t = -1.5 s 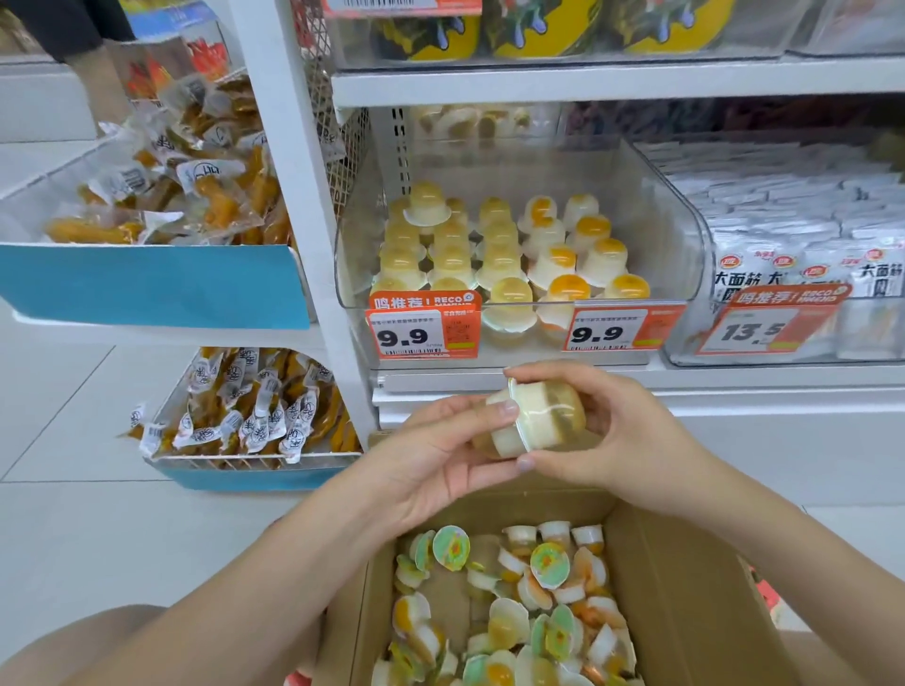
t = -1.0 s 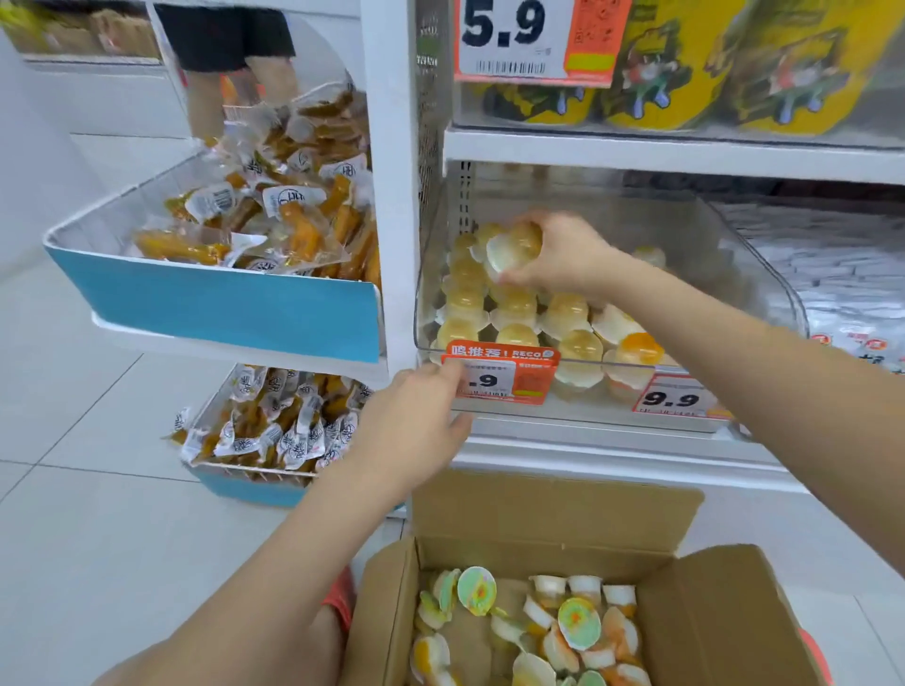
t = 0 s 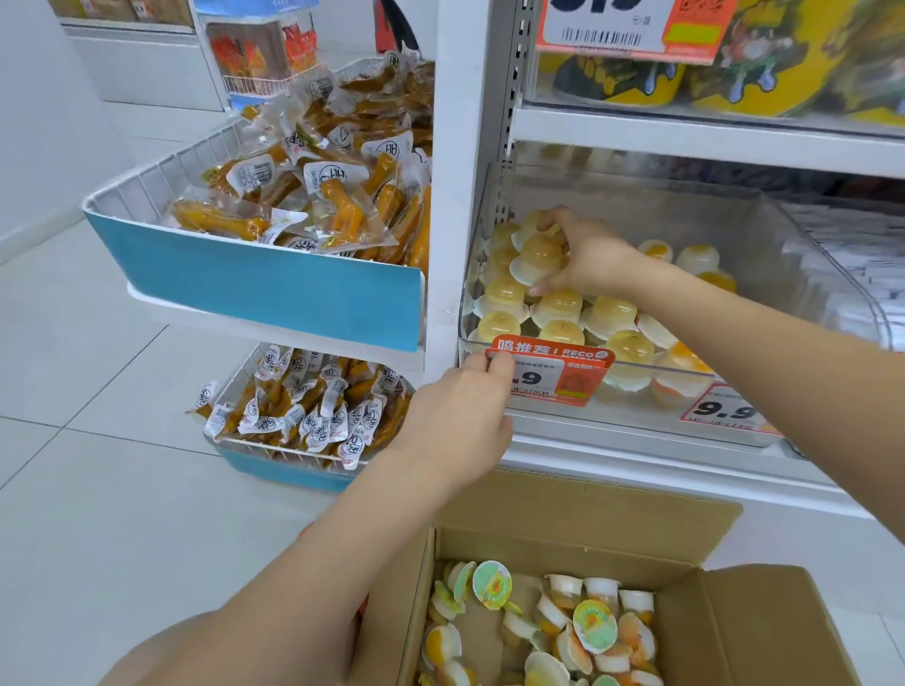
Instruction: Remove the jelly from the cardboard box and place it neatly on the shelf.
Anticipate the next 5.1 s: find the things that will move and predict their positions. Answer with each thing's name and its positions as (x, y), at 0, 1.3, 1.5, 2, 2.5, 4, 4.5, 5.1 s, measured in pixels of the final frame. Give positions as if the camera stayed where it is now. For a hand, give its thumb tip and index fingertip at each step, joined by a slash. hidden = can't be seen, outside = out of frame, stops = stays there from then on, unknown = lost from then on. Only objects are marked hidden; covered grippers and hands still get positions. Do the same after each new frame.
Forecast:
yellow jelly cup with green lid: hidden outside outside (635, 649) (729, 563) (540, 285) (540, 296) (540, 296)
yellow jelly cup with green lid: hidden hidden outside (535, 590) (635, 539) hidden hidden hidden
left hand: (508, 399)/(506, 360) outside outside (555, 587)/(546, 592) (679, 514)/(670, 518) (544, 436)/(530, 381) (534, 430)/(522, 405) (499, 668)/(502, 636)
right hand: (528, 294)/(537, 227) outside outside (633, 677)/(622, 623) (704, 602)/(696, 507) (530, 332)/(540, 272) (564, 306)/(567, 237) outside/(610, 642)

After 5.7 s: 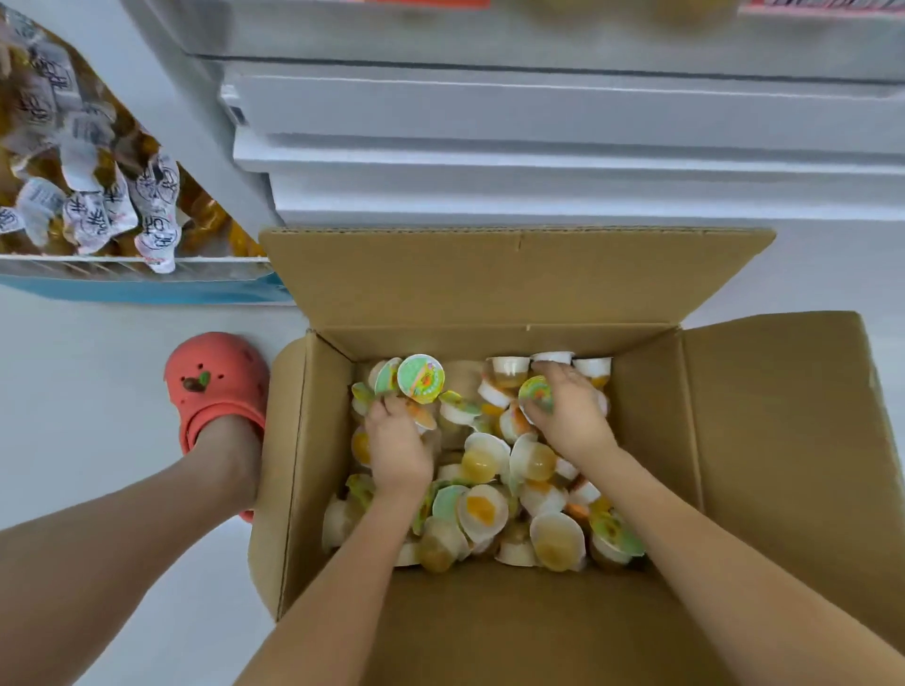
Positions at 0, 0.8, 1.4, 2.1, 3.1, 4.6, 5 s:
orange and white jelly cup: (419, 417) (442, 385) (538, 241) (410, 326) hidden (404, 439) (404, 439)
yellow jelly cup with green lid: (536, 396) (525, 379) (726, 285) (524, 377) (537, 384) hidden hidden
yellow jelly cup with green lid: (420, 378) (420, 378) (420, 378) (420, 378) (431, 375) (672, 301) hidden
left hand: (431, 429)/(397, 402) (463, 425)/(439, 375) (550, 401)/(584, 211) (412, 411)/(428, 307) (461, 385)/(420, 370) unknown
right hand: (518, 393)/(533, 362) (518, 403)/(538, 371) (685, 345)/(779, 220) (522, 402)/(538, 362) (531, 406)/(549, 372) unknown

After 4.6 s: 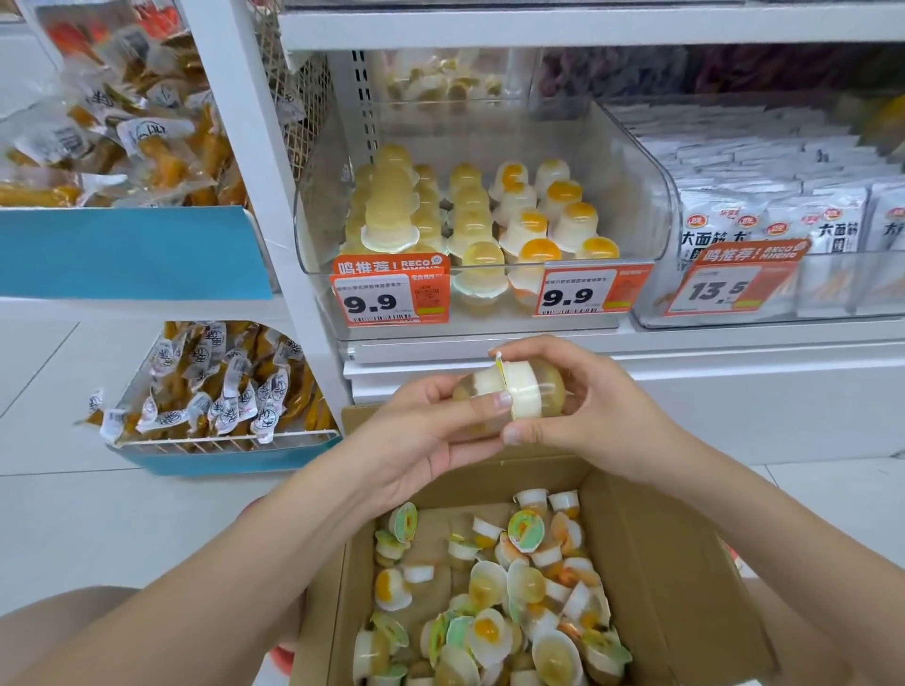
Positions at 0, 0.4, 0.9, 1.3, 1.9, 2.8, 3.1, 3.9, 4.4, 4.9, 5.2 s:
yellow jelly cup with green lid: (532, 390) (551, 189) (451, 145) (441, 165) stops
yellow jelly cup with green lid: (481, 395) (501, 206) hidden hidden hidden hidden hidden hidden hidden hidden hidden
yellow jelly cup with green lid: (525, 584) (525, 584) (525, 584) (525, 584) (525, 584) (526, 581) (527, 507) (534, 353) (533, 352) (508, 158) (451, 163)
yellow jelly cup with green lid: (486, 583) (486, 583) (486, 583) (486, 583) (486, 583) (485, 577) (467, 505) (487, 363) (489, 376) (476, 182) hidden
left hand: (509, 403)/(519, 388) (438, 347)/(425, 312) (411, 326)/(405, 288) (410, 332)/(407, 287) (417, 456)/(424, 433) (495, 588)/(470, 565) (469, 520)/(473, 492) (510, 380)/(502, 347) (506, 369)/(505, 358) (422, 354)/(411, 318) (421, 333)/(400, 302)
right hand: (501, 434)/(493, 358) (497, 206)/(519, 166) (436, 179)/(438, 134) (439, 200)/(426, 156) (526, 337)/(522, 302) (524, 596)/(518, 558) (528, 528)/(518, 494) (526, 404)/(500, 321) (498, 402)/(481, 326) (471, 196)/(474, 145) (430, 202)/(441, 143)

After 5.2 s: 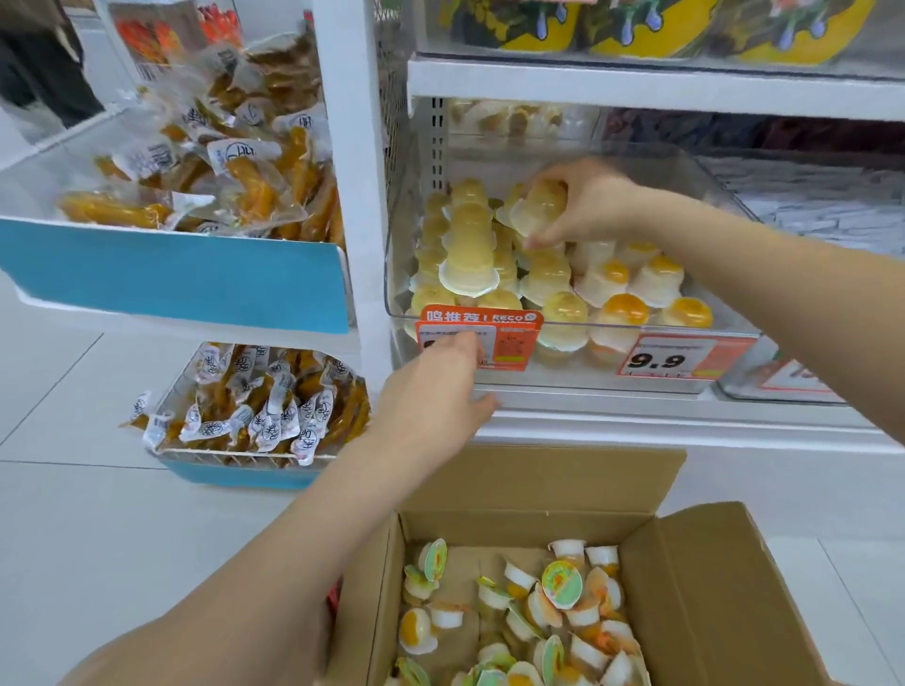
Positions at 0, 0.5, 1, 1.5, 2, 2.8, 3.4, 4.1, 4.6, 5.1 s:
yellow jelly cup with green lid: (539, 206) (521, 228) stops
yellow jelly cup with green lid: (561, 583) (561, 583) (561, 583) (561, 583) (554, 584) (609, 498) (638, 442) (627, 451) (636, 450) (540, 242)
yellow jelly cup with green lid: (492, 594) (492, 594) (492, 594) (492, 594) (500, 586) (546, 497) (582, 421) (566, 449) (577, 454) hidden
left hand: (501, 387)/(479, 350) (506, 390)/(481, 346) (488, 449)/(477, 415) (457, 666)/(472, 641) (502, 597)/(480, 568) (557, 543)/(547, 479) (614, 488)/(602, 385) (623, 511)/(623, 446) (628, 495)/(627, 466) (473, 390)/(466, 349)
right hand: (515, 246)/(526, 184) (515, 267)/(508, 207) (611, 361)/(612, 326) (592, 629)/(572, 585) (551, 605)/(553, 552) (604, 544)/(596, 468) (624, 476)/(612, 376) (609, 500)/(582, 405) (609, 501)/(571, 406) (518, 278)/(545, 229)

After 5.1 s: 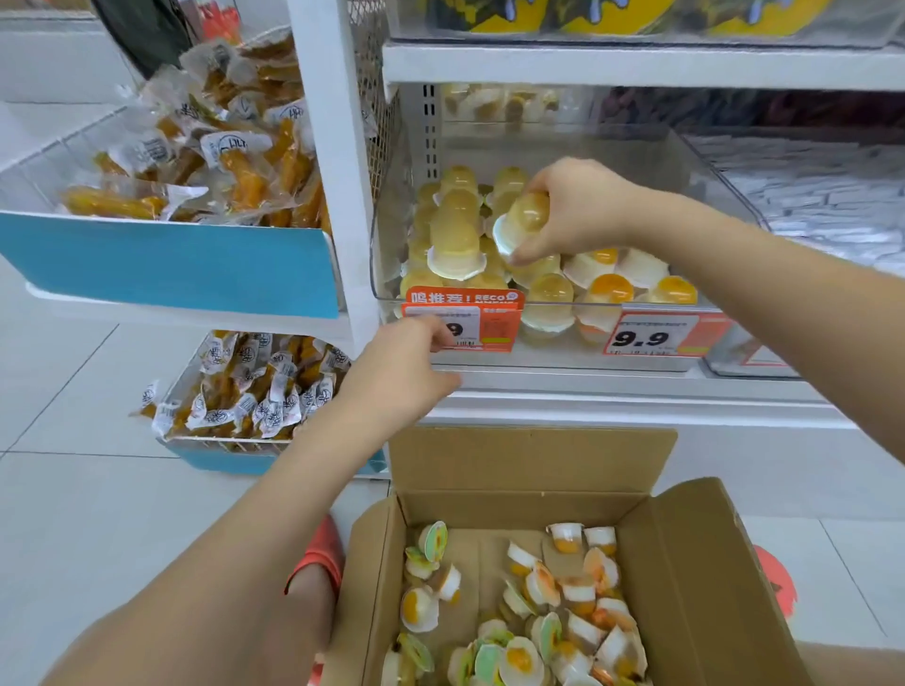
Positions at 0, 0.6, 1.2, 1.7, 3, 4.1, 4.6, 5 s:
orange and white jelly cup: (448, 583) (448, 583) (448, 583) (452, 580) (546, 473) (601, 283) hidden hidden
yellow jelly cup with green lid: (523, 223) (517, 252) stops
orange and white jelly cup: (542, 586) (542, 586) (542, 586) (542, 586) (605, 479) (657, 283) (613, 239) (588, 215)
left hand: (459, 370)/(453, 331) (455, 385)/(454, 334) (429, 521)/(442, 493) (456, 594)/(444, 606) (604, 525)/(568, 459) (533, 378)/(512, 372) (494, 367)/(486, 346) (498, 362)/(487, 345)
right hand: (502, 259)/(530, 211) (507, 288)/(513, 218) (619, 460)/(622, 435) (551, 599)/(551, 565) (583, 516)/(578, 411) (604, 304)/(622, 245) unknown

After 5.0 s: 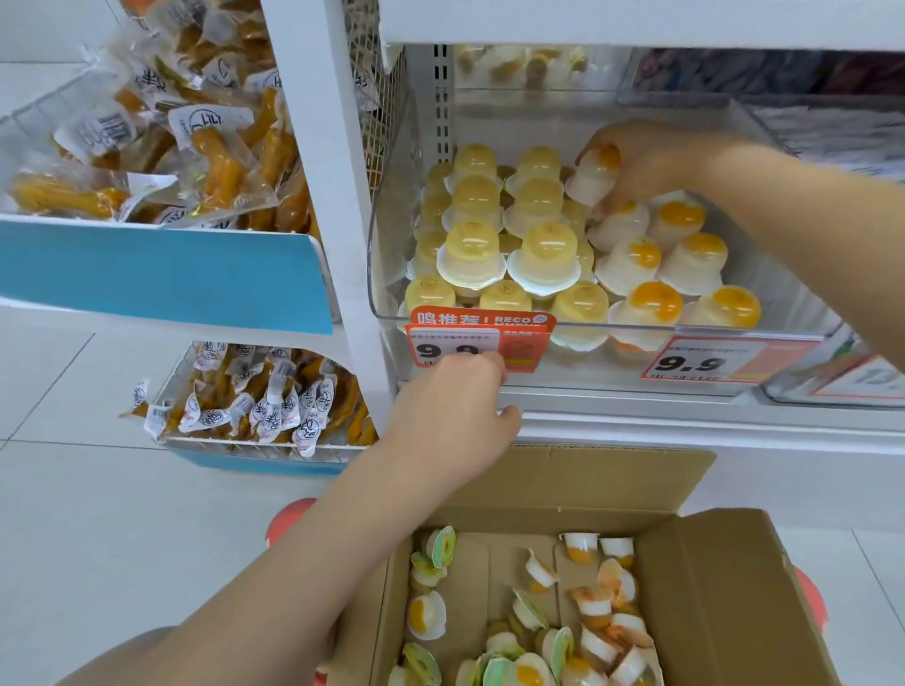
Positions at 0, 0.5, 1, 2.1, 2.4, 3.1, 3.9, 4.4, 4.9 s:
orange and white jelly cup: (629, 208) (598, 175) stops
orange and white jelly cup: hidden (595, 610) (595, 610) (631, 540) (700, 538) (668, 524) (616, 198) (608, 213) (611, 225)
orange and white jelly cup: (540, 571) (540, 571) (540, 571) (558, 522) (602, 512) (584, 523) hidden hidden hidden
left hand: (518, 389)/(505, 365) (493, 476)/(491, 461) (505, 632)/(494, 597) (568, 565)/(557, 499) (656, 591)/(630, 490) (643, 529)/(626, 477) (458, 424)/(483, 371) (460, 439)/(492, 399) (501, 571)/(512, 542)

